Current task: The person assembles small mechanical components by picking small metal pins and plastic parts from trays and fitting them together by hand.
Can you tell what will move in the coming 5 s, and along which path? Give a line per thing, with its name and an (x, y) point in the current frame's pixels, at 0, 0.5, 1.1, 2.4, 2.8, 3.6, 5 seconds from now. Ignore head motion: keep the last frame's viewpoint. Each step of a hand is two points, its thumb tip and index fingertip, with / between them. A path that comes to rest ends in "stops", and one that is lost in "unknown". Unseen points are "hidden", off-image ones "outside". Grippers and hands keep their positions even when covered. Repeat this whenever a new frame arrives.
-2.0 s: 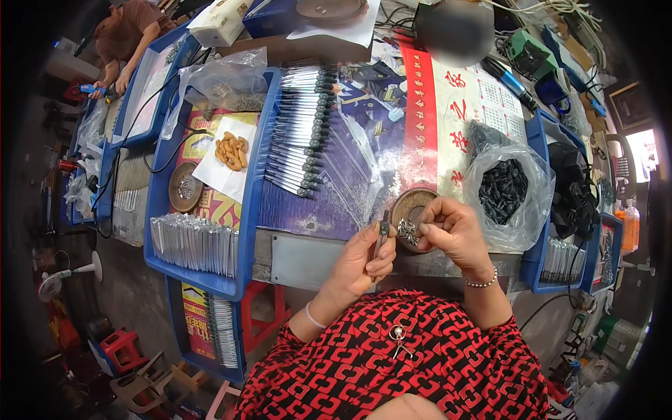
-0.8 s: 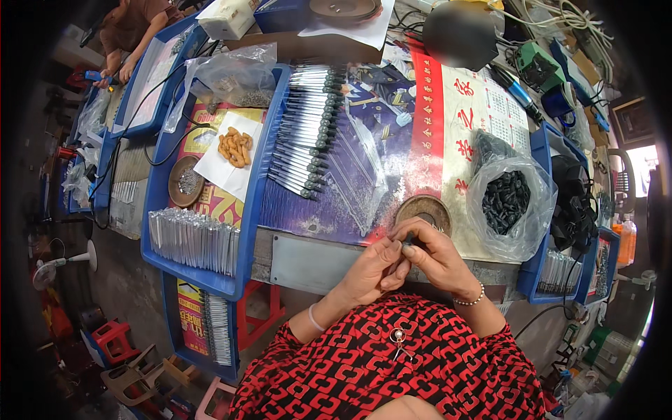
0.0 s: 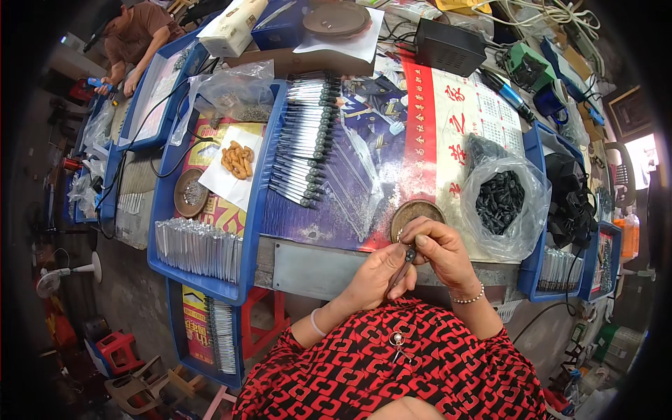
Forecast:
silver metal rod with black plastic end: (401, 271) (398, 266) (391, 261) (331, 217) (304, 164) (302, 166) hidden
left hand: (401, 248)/(416, 263) (401, 260)/(411, 266) (392, 256)/(405, 259) (304, 250)/(282, 210) (305, 262)/(291, 244) (303, 261)/(293, 246) (374, 259)/(374, 240)
right hand: (418, 238)/(409, 239) (407, 250)/(402, 254) (398, 245)/(396, 250) (367, 218)/(363, 211) (324, 172)/(323, 163) (327, 173)/(328, 167) (385, 245)/(377, 253)

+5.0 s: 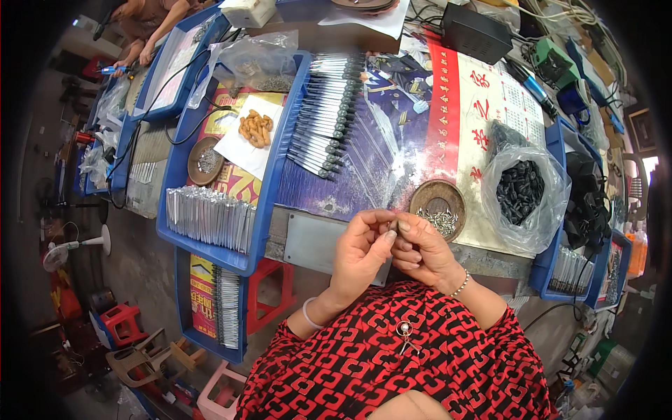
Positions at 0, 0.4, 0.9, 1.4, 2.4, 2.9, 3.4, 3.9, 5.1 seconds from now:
left hand: (393, 235)/(394, 216) (393, 234)/(398, 219) (398, 228)/(402, 214) (403, 229)/(406, 218) (397, 230)/(403, 223) (394, 231)/(399, 224) (394, 234)/(400, 224) (399, 235)/(404, 225) (392, 233)/(395, 221)
right hand: (404, 222)/(395, 230) (413, 244)/(394, 231) (418, 238)/(395, 221) (418, 238)/(395, 229) (413, 238)/(390, 232) (412, 237)/(389, 234) (410, 231)/(392, 235) (411, 234)/(393, 238) (407, 229)/(388, 235)

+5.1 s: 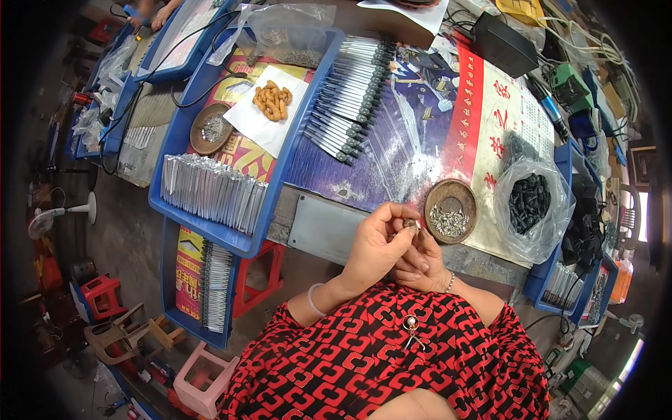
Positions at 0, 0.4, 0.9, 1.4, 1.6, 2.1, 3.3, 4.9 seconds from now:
thin silver metal strip: (407, 227) (386, 227) (248, 202) hidden hidden hidden hidden hidden
silver metal channel strip: hidden hidden hidden hidden hidden (235, 191) (386, 222) (387, 224)
left hand: (411, 229)/(415, 217) (377, 236)/(381, 218) (245, 198)/(248, 185) (252, 192)/(255, 181) (254, 195)/(253, 183) (243, 194)/(242, 183) (393, 228)/(398, 213) (391, 225)/(399, 217)
right hand: (424, 226)/(405, 231) (427, 226)/(408, 226) (398, 239)/(393, 247) (384, 250)/(387, 255) (385, 254)/(388, 261) (407, 222)/(403, 234) (407, 228)/(397, 233) (409, 237)/(395, 235)

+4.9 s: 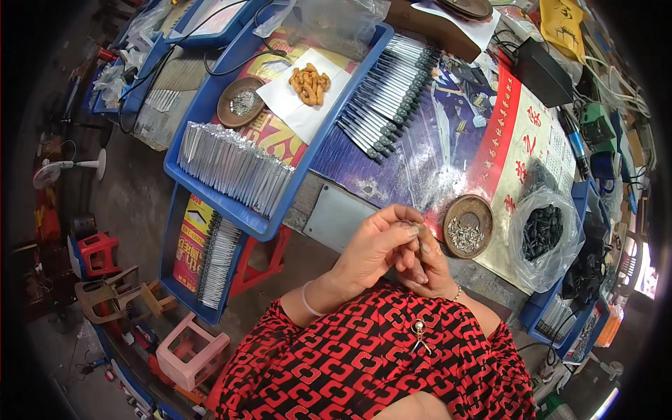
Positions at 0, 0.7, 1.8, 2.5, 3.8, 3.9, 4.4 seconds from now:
silver metal channel strip: (407, 226) (410, 228) (409, 226) (406, 223) (402, 221) (397, 219) (269, 181)
left hand: (412, 228)/(420, 221) (415, 230)/(421, 220) (413, 229)/(418, 217) (408, 223)/(416, 216) (405, 222)/(412, 213) (402, 228)/(408, 213) (267, 180)/(268, 162)
right hand: (426, 243)/(413, 238) (428, 245)/(414, 228) (427, 241)/(411, 228) (425, 241)/(410, 229) (426, 231)/(404, 218) (425, 233)/(402, 218) (400, 255)/(386, 247)

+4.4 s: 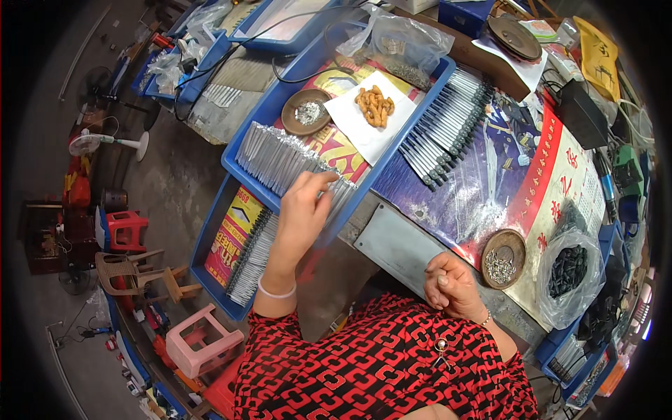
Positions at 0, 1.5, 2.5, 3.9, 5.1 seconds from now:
silver metal channel strip: (329, 192) (421, 236) (481, 249) (497, 281) (497, 276)
slim metal blade: hidden (563, 335) (559, 305) (509, 281) (502, 275)
left hand: (327, 191)/(330, 174) (424, 224)/(429, 215) (480, 254)/(486, 247) (493, 286)/(489, 280) (495, 286)/(489, 282)
right hand: (442, 277)/(429, 269) (565, 341)/(567, 332) (570, 303)/(579, 288) (507, 285)/(508, 282) (500, 281)/(504, 282)

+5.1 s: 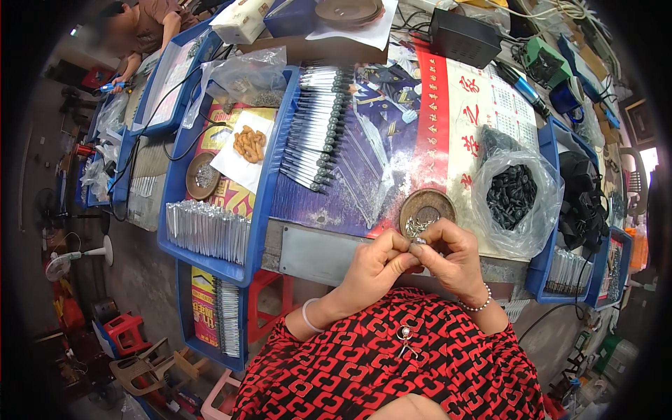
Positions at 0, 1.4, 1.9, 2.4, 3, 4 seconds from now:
silver metal channel strip: (412, 245) (394, 260) (397, 260) (399, 254) hidden (400, 249)
slim metal blade: (417, 241) (396, 258) (400, 258) (401, 252) hidden (400, 249)
black plastic end cap: hidden (492, 190) (438, 232) (420, 238) (417, 227) (404, 234)
left hand: (414, 255)/(407, 254) (386, 249)/(404, 263) (394, 247)/(410, 262) (394, 236)/(411, 254) unknown
right hand: (415, 249)/(423, 247) (494, 198)/(495, 187) (443, 237)/(443, 224) (426, 239)/(423, 229) (426, 209)/(423, 219) (404, 217)/(408, 227)

